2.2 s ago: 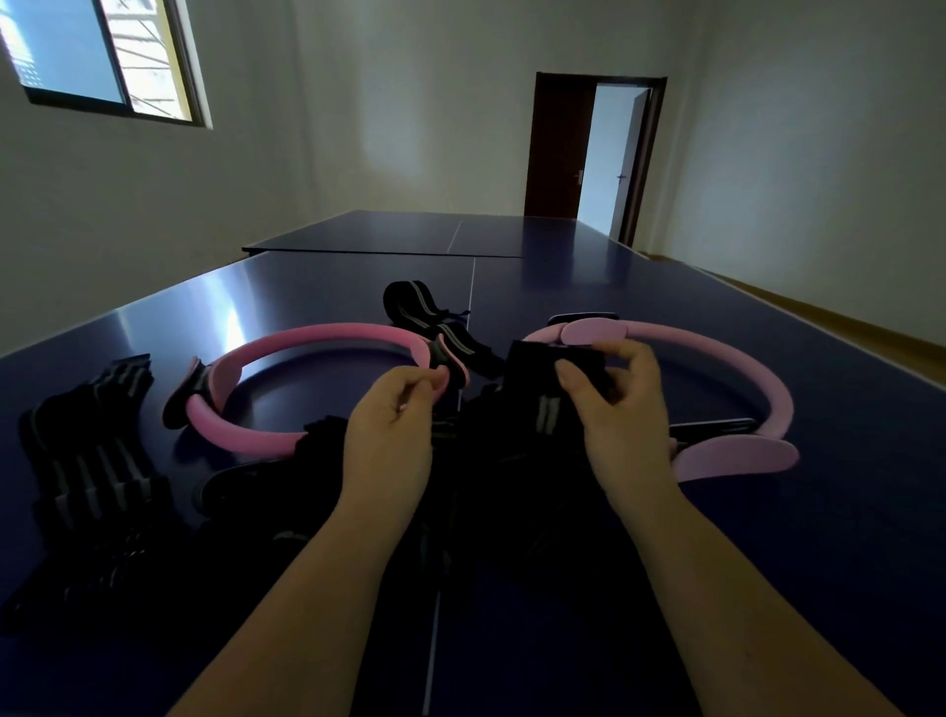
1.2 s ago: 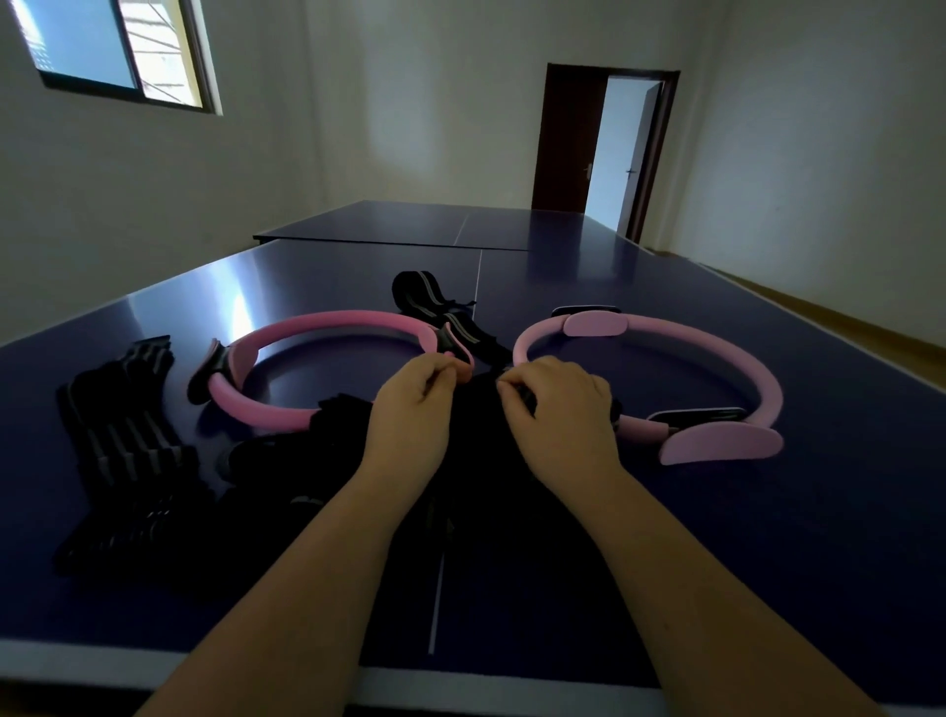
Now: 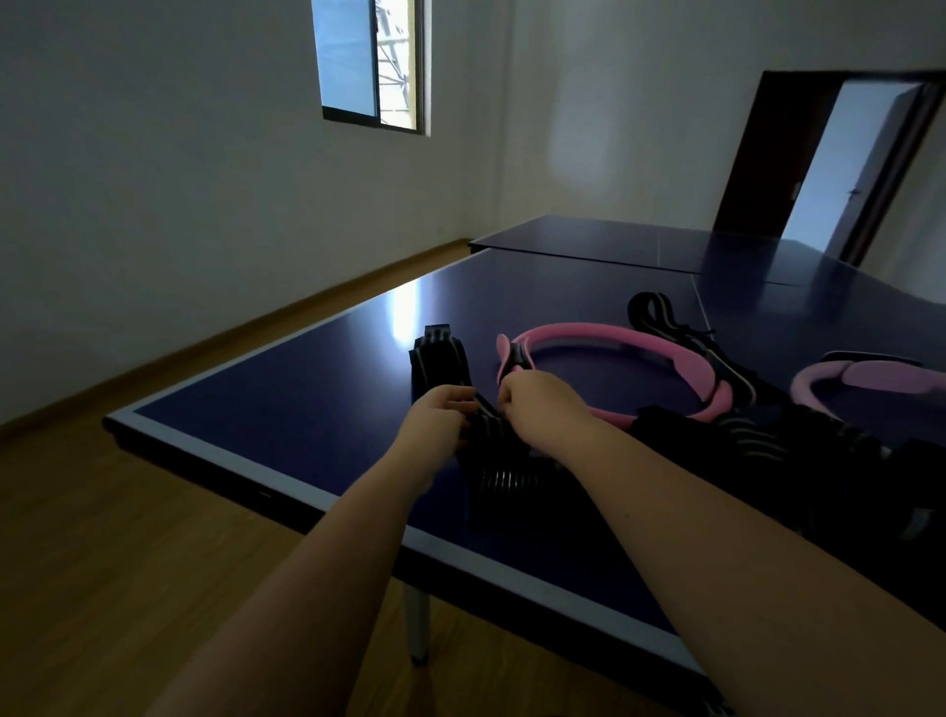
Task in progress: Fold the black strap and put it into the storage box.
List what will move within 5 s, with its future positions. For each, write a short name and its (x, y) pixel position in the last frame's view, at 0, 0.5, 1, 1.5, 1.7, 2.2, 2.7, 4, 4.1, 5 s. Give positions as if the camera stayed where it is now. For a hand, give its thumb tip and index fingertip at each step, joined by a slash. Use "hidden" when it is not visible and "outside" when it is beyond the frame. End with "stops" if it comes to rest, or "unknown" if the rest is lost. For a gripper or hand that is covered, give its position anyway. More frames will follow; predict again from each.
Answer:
black strap with several wide grey stripes: (466, 402) (469, 386) (486, 371) (542, 358) (554, 351) (547, 378) (532, 369) (547, 380) (547, 381) (506, 350)
left hand: (458, 429)/(473, 397) (468, 394)/(476, 368) (474, 394)/(465, 341) (520, 350)/(534, 346) (531, 343)/(537, 331) (511, 337)/(538, 336) (514, 348)/(525, 330) (519, 332)/(530, 338) (513, 322)/(540, 341) (471, 326)/(470, 311)
right hand: (516, 401)/(506, 400) (509, 407)/(498, 377) (503, 351)/(490, 354) (566, 356)/(560, 334) (580, 343)/(602, 309) (599, 355)/(588, 341) (546, 378)/(545, 335) (571, 346)/(581, 325) (576, 353)/(582, 338) (532, 415)/(561, 339)

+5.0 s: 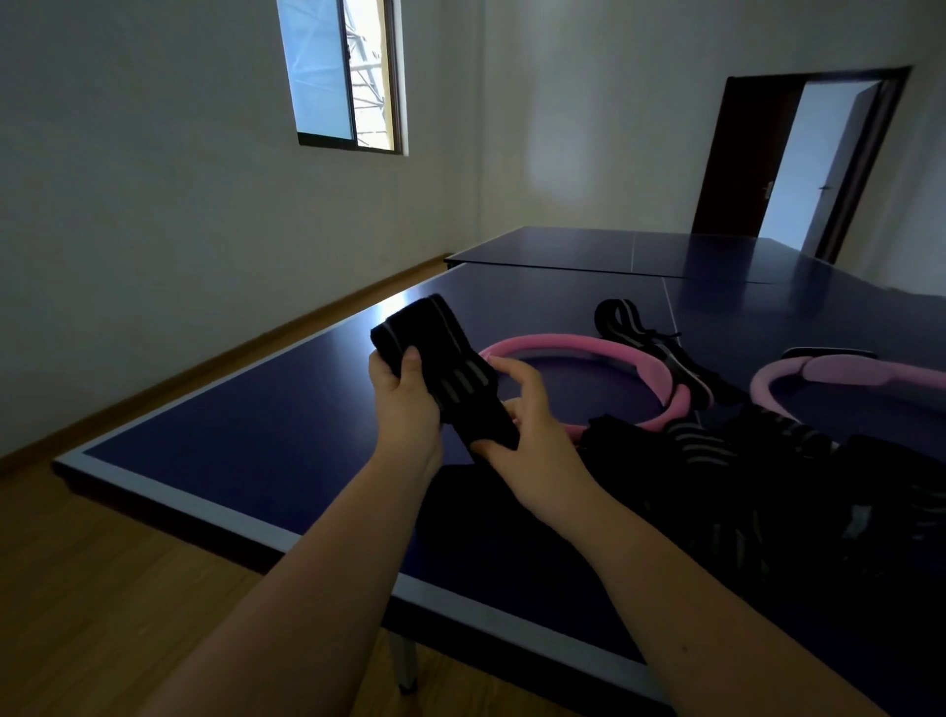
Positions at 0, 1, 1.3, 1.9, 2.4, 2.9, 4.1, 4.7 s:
black strap with several wide grey stripes: (443, 370) (469, 364) (532, 390) (680, 405) (821, 386) (811, 429) (835, 439) (835, 439)
black strap with double grey stripe: (655, 344) (655, 344) (655, 344) (655, 344) (655, 344) (655, 344) (669, 348) (714, 314)
left hand: (411, 347)/(408, 332) (454, 358)/(462, 349) (510, 391)/(519, 372) (664, 414)/(675, 384) (788, 412)/(862, 378) (729, 412)/(762, 399) (694, 341)/(691, 348) (703, 325)/(686, 301)
right hand: (472, 434)/(491, 356) (506, 406)/(510, 379) (558, 367)/(562, 373) (706, 344)/(694, 343) (858, 358)/(814, 364) (851, 395)/(856, 405) (715, 393)/(722, 392) (755, 283)/(752, 294)

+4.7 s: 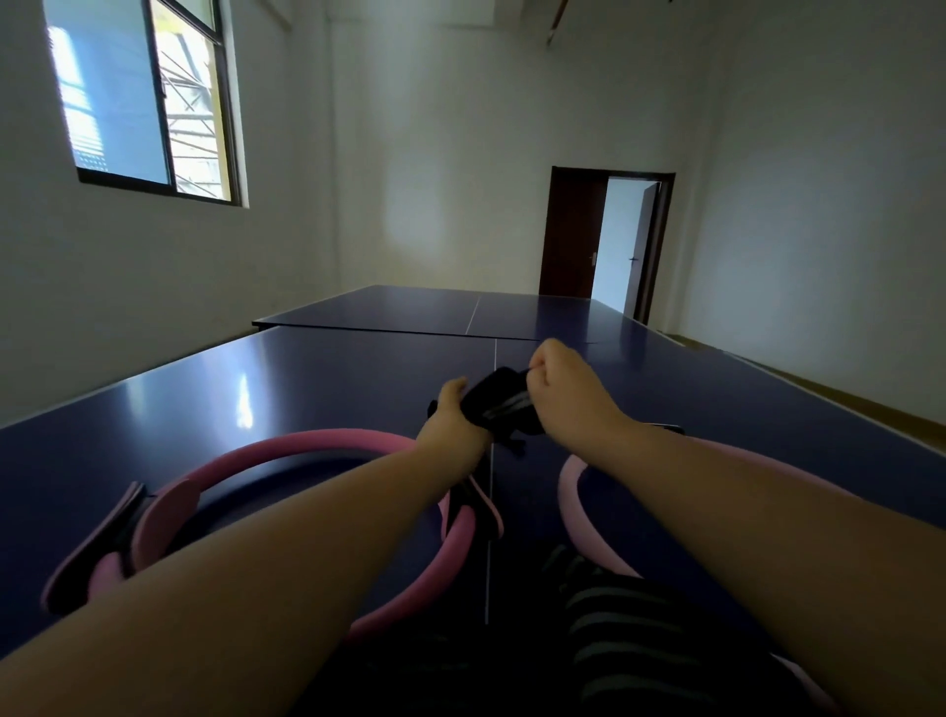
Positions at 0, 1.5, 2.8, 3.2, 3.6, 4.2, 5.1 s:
black strap with double grey stripe: (498, 404) (485, 314) hidden (598, 624) (564, 644) outside (567, 638)
left hand: (487, 417)/(470, 383) outside (603, 616)/(654, 595) (518, 492)/(563, 461) (547, 521)/(558, 491) (516, 515)/(612, 573) (482, 583)/(464, 498)

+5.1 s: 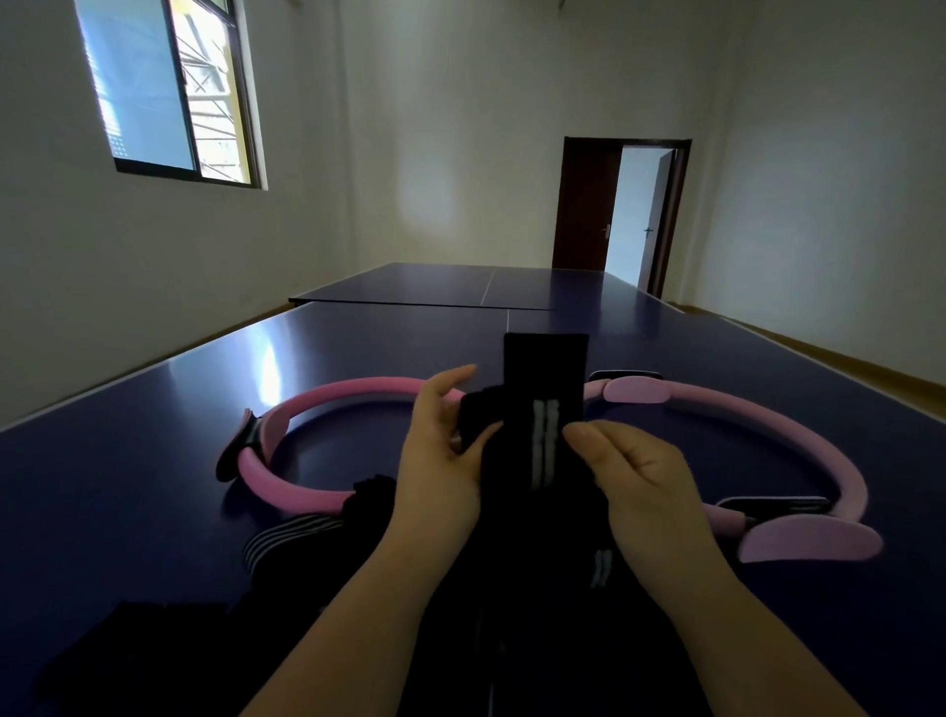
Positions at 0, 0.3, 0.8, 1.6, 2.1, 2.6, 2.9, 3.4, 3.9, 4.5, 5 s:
black strap with double grey stripe: (599, 562) (599, 562) (599, 562) (599, 562) (599, 562) (599, 562) (599, 562) (597, 540) (592, 466) (702, 451) (700, 505)
black strap with double grey stripe: (535, 429) (561, 430) (569, 427) (524, 419) (472, 418) (499, 434) (534, 468) (482, 415) (492, 414) (539, 425) (571, 456)
left hand: (495, 428)/(484, 379) (520, 456)/(534, 425) (540, 456)/(557, 434) (525, 435)/(513, 404) (467, 409)/(484, 405) (490, 418)/(520, 419) (545, 451)/(573, 449) (466, 392)/(493, 392) (457, 391)/(503, 385) (519, 397)/(557, 399) (563, 428)/(567, 417)
right hand: (565, 426)/(543, 447) (592, 404)/(565, 423) (562, 410)/(555, 407) (595, 405)/(603, 353) (581, 437)/(624, 479) (571, 436)/(586, 450) (581, 415)/(574, 428) (563, 539)/(536, 484) (569, 442)/(588, 429) (689, 431)/(672, 426) (700, 521)/(694, 493)

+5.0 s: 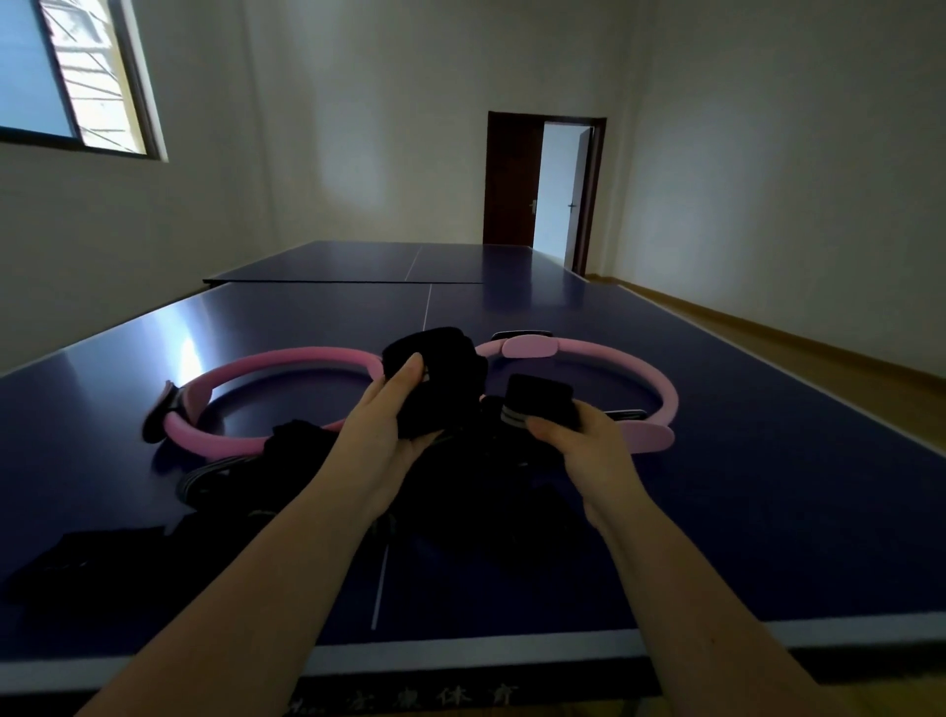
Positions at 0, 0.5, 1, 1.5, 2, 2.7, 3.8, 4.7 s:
black strap with double grey stripe: (537, 414) (494, 435) (465, 358) (175, 345) hidden outside outside outside
black strap with double grey stripe: (433, 380) (422, 386) (359, 351) outside hidden hidden outside outside
left hand: (420, 357)/(434, 355) (402, 358)/(414, 359) (343, 330)/(354, 335) outside/(6, 356) unknown
right hand: (530, 421)/(529, 405) (476, 437)/(485, 415) (468, 342)/(491, 341) (188, 326)/(228, 312) unknown

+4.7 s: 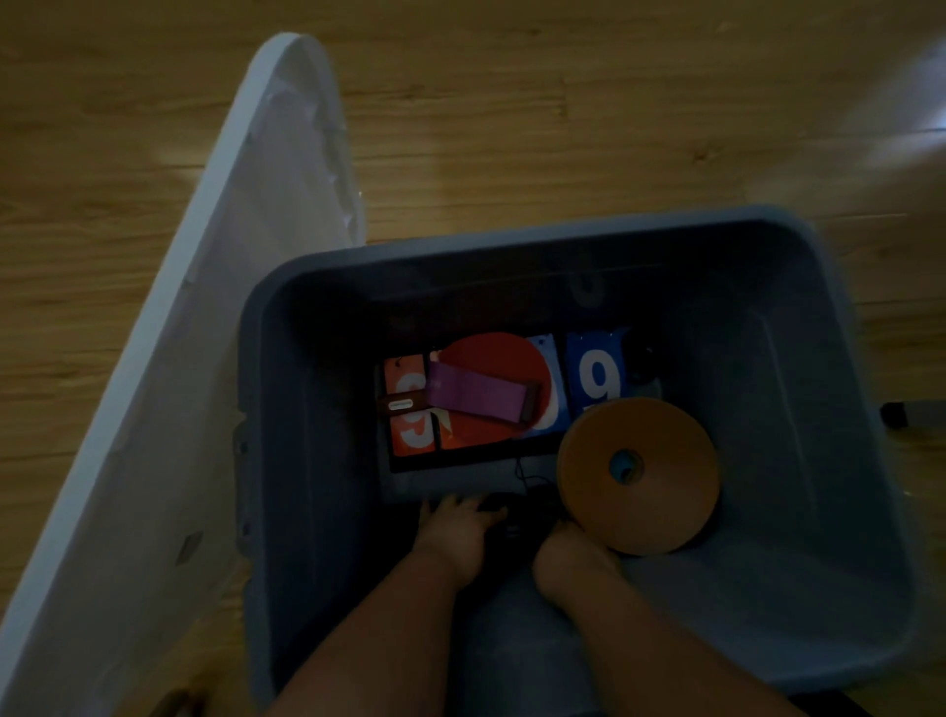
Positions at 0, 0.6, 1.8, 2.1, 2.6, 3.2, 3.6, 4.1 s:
black strap with double grey stripe: (529, 525) (531, 550) hidden hidden hidden hidden hidden hidden
black strap with double grey stripe: (461, 525) (453, 545) hidden hidden hidden hidden hidden hidden
left hand: (472, 543)/(504, 503) (447, 436)/(473, 411) unknown
right hand: (551, 551)/(561, 528) (570, 416)/(550, 414) unknown

